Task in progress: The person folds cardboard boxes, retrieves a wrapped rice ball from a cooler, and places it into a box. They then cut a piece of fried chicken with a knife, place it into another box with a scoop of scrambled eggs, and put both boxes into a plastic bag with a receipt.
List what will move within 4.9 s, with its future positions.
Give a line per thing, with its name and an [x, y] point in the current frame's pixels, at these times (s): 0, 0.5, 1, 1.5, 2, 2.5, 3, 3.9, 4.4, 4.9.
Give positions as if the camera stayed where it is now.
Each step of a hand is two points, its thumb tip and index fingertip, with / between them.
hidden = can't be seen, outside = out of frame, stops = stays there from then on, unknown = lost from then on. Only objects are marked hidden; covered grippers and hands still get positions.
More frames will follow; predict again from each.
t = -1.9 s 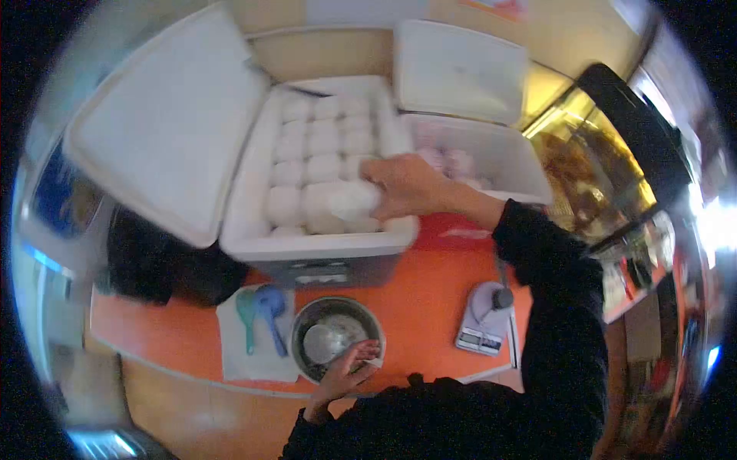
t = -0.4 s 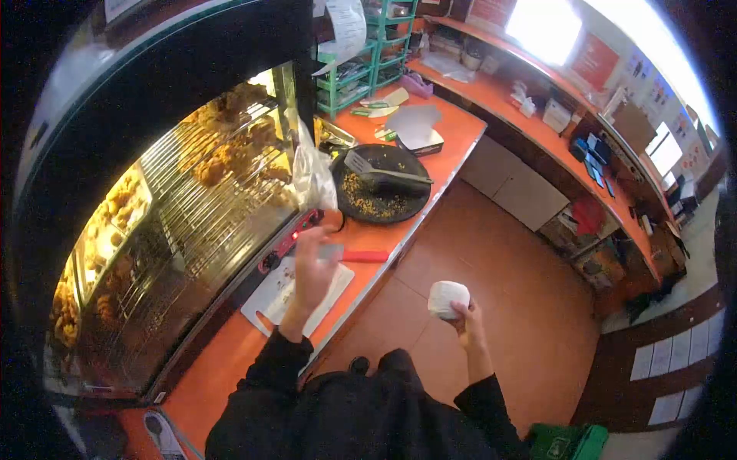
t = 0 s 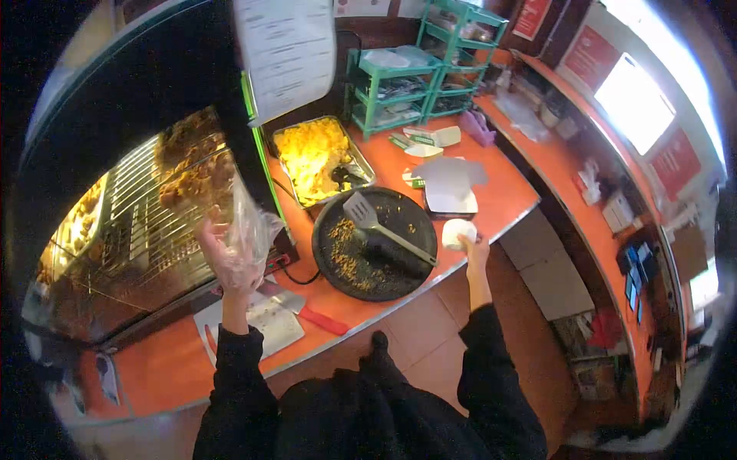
wrapped white rice ball: [458, 233] [439, 204] hidden hidden hidden hidden hidden hidden hidden hidden
clear plastic glove: [249, 236] [253, 219] [185, 275] [176, 328] [173, 292] [204, 303] [181, 275] hidden hidden hidden
red-handled knife: [299, 307] [299, 307] [299, 307] [299, 307] [299, 307] [299, 307] [299, 307] [299, 307] [312, 305] [265, 324]
fried chicken cutlet: hidden hidden hidden hidden hidden hidden hidden [166, 150] [233, 326] [238, 329]
sliding glass door with red handle: [179, 224] [165, 219] [110, 265] [105, 280] stops
left hand: [250, 230]/[216, 214] [242, 210]/[233, 202] [183, 268]/[168, 268] [184, 364]/[156, 362] [187, 317]/[178, 293] [189, 302]/[196, 279] [152, 291]/[185, 236] [188, 155]/[167, 151] [255, 333]/[229, 318] [222, 353]/[207, 336]
right hand: [459, 237]/[472, 232] [439, 211]/[444, 205] [301, 291]/[293, 271] [200, 325]/[200, 319] [218, 368]/[208, 367] [225, 331]/[217, 328] [213, 346]/[213, 341] [327, 329]/[320, 307] [355, 322]/[354, 307] [306, 333]/[308, 327]

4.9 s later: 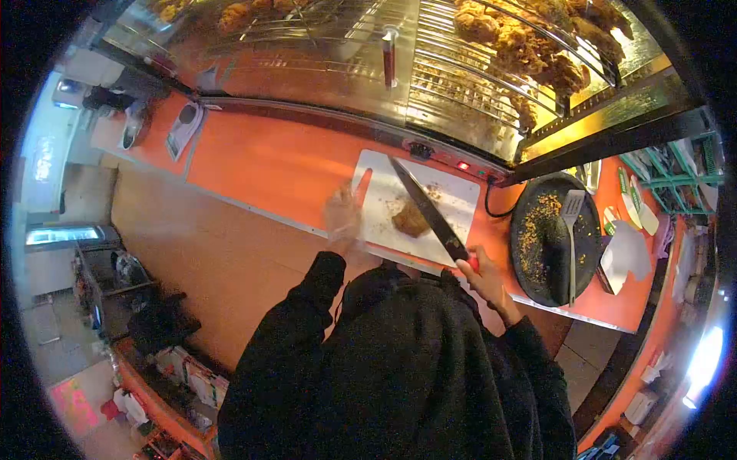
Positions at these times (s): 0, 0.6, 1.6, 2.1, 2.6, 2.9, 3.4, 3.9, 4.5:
red-handled knife: [435, 221] [437, 229] [444, 225] [448, 219] [430, 235] [425, 238] [423, 239] [415, 228] [428, 207]
small slice of fried chicken: hidden hidden hidden hidden hidden hidden [410, 234] [404, 234] [391, 214]
left hand: [355, 200]/[356, 174] [417, 184]/[408, 182] [413, 192]/[402, 179] [413, 191]/[399, 192] [390, 193]/[391, 199] [400, 204]/[385, 205] [395, 200]/[385, 201] [406, 240]/[410, 232] [397, 213]/[396, 211]
right hand: [464, 265]/[469, 261] [442, 233]/[448, 229] [443, 237]/[447, 233] [450, 223]/[454, 218] [436, 245]/[439, 238] [427, 248]/[438, 244] [427, 245]/[435, 241] [424, 244]/[434, 240] [444, 231]/[454, 233]

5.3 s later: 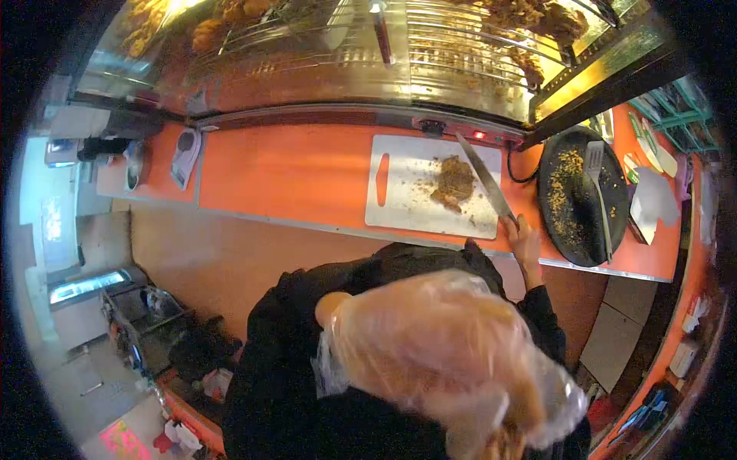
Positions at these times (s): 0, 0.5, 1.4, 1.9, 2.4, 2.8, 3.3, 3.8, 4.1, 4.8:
red-handled knife: [493, 190] [495, 195] [504, 199] [502, 197] [504, 208] stops
fried chicken cutlet: [454, 183] [454, 183] [454, 183] [454, 183] [461, 183] [471, 188] [480, 166] [477, 154] [499, 161] [658, 211]
small slice of fried chicken: [504, 443] [509, 332] [494, 226] [409, 169] [422, 175] stops
left hand: [436, 352]/[540, 360] [463, 402]/[545, 391] [452, 215]/[481, 207] [421, 166]/[416, 166] [461, 221]/[468, 218] [463, 206]/[476, 177] [471, 174]/[470, 162] [472, 159]/[458, 141] [492, 158]/[488, 154] [657, 221]/[657, 215]
right hand: [506, 220]/[515, 223] [510, 221]/[520, 225] [504, 221]/[522, 213] [512, 224]/[525, 217] [510, 242]/[516, 239] [514, 251]/[518, 248] [543, 262]/[546, 262] [600, 281]/[602, 283] [606, 272]/[607, 273] [621, 306]/[622, 307]

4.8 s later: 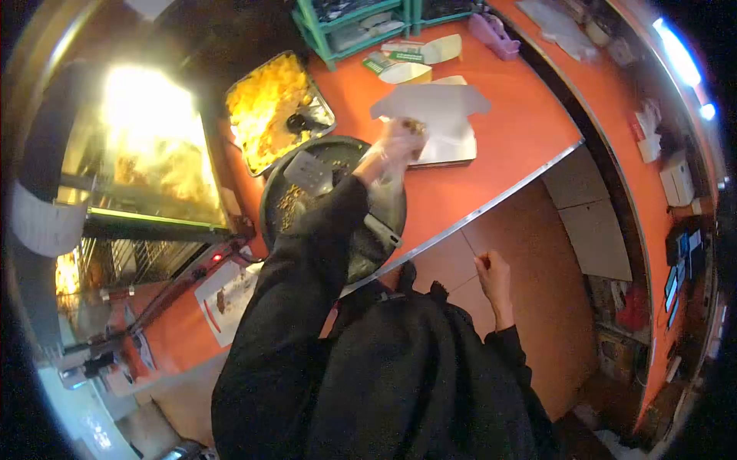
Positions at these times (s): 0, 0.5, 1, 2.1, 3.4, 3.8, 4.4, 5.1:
clear plastic glove: hidden hidden [247, 298] [132, 263] [146, 258] stops
fried chicken cutlet: [411, 131] [449, 142] stops
sliding glass door with red handle: [108, 308] [108, 308] [108, 308] [92, 300] [106, 285] hidden hidden hidden
black serving spoon: [303, 123] [303, 123] [303, 123] [303, 123] [303, 123] [299, 123] [289, 124] [315, 132]
left hand: [421, 141]/[422, 133] [429, 115]/[435, 112] [224, 303]/[249, 265] [119, 287]/[115, 289] [148, 264]/[133, 287] [78, 257]/[60, 274] [214, 298]/[203, 295] [246, 302]/[243, 301]
right hand: [479, 260]/[483, 259] [496, 270]/[500, 271] [287, 280]/[277, 251] [166, 283]/[162, 263] [344, 165]/[349, 162] [301, 126]/[312, 119] [293, 127]/[289, 127] [321, 130]/[318, 128]

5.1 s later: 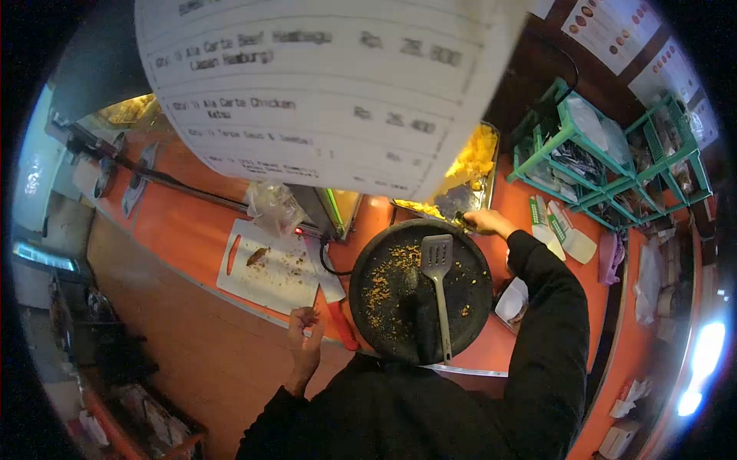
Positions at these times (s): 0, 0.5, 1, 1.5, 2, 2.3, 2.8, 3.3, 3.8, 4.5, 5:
black serving spoon: [458, 216] [452, 204] [449, 203] [458, 207] [540, 302] [533, 314] [464, 203] [470, 196] stops
portion of scrambled egg: hidden [446, 198] [448, 201] [451, 203] [539, 297] [521, 322] stops
dark sauce packet: hidden hidden hidden hidden hidden hidden hidden hidden [593, 209] [618, 275] [584, 281]
left hand: [320, 321]/[314, 314] [322, 329]/[321, 327] [315, 331]/[313, 331] [324, 331]/[323, 330] [368, 318]/[368, 316] [394, 322]/[394, 321] [402, 311]/[401, 307] [502, 321]/[503, 312] [516, 314]/[521, 298] [595, 277]/[596, 265] [528, 304]/[532, 302]
right hand: [471, 228]/[469, 223] [455, 208]/[459, 208] [459, 220]/[454, 219] [467, 211]/[471, 212] [542, 316]/[543, 316] [531, 339]/[535, 332] [477, 229]/[482, 222] [600, 241]/[603, 238] [588, 204]/[589, 205] [672, 193]/[671, 193] [689, 196]/[689, 200]

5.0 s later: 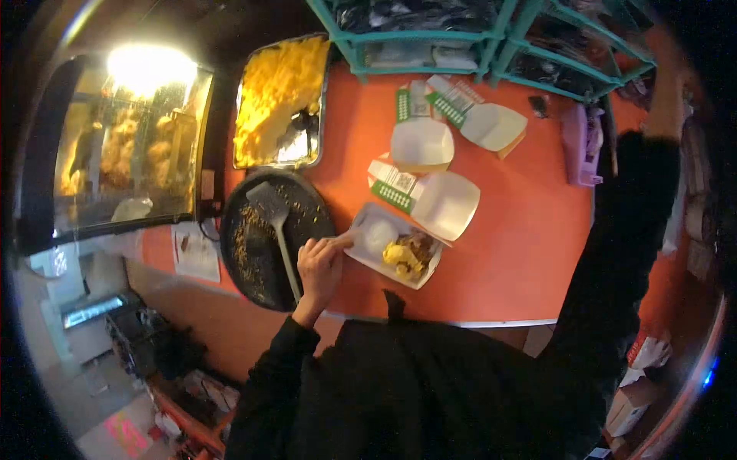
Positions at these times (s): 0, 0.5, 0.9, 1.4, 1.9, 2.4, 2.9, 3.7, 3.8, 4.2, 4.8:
clear plastic glove: hidden hidden hidden hidden [115, 241] [120, 239] [114, 283] [158, 289] [161, 294] [147, 292] hidden
sliding glass door with red handle: hidden hidden hidden hidden [97, 234] [100, 237] [84, 250] stops
dark sauce packet: [383, 215] [374, 219] [377, 216] [322, 248] hidden hidden hidden hidden hidden hidden hidden
small dark sauce packet: [539, 106] [539, 106] [542, 109] [541, 74] hidden hidden hidden hidden hidden hidden hidden
left hand: [343, 250]/[350, 246] [375, 247]/[379, 237] [386, 250]/[398, 231] [226, 274]/[222, 267] [124, 234]/[118, 230] [126, 229]/[122, 228] [119, 288]/[118, 284] [160, 283]/[158, 264] [162, 284]/[160, 264] [154, 282]/[147, 261] [83, 196]/[78, 183]

